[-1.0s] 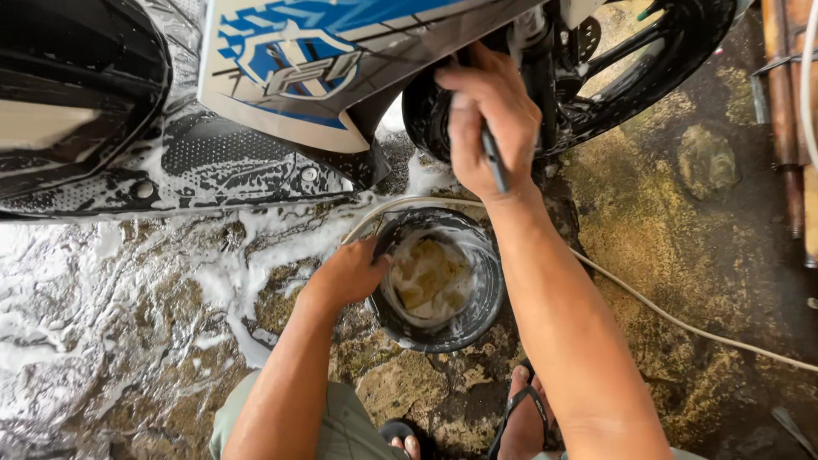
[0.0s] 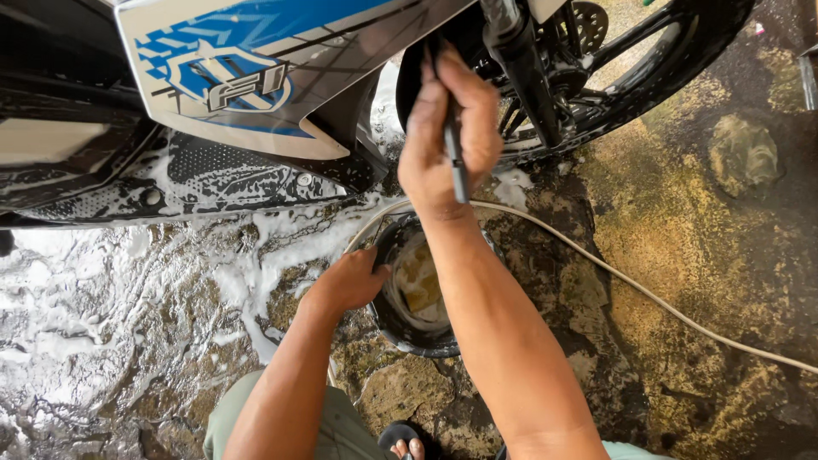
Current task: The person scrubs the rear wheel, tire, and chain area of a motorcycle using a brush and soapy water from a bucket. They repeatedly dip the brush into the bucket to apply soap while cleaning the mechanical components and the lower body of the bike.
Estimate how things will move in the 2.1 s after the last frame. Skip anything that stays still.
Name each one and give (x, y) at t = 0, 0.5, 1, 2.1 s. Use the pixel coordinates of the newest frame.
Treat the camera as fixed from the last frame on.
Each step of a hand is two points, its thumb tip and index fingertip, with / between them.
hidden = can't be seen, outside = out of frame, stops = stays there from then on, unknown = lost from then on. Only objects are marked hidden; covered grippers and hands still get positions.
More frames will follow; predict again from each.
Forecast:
black-handled brush with red collar: (450, 134) (429, 133) (403, 122) (480, 126)
right hand: (432, 94)/(439, 70) (412, 105)/(404, 97) (382, 80)/(373, 81) (478, 138)/(471, 129)

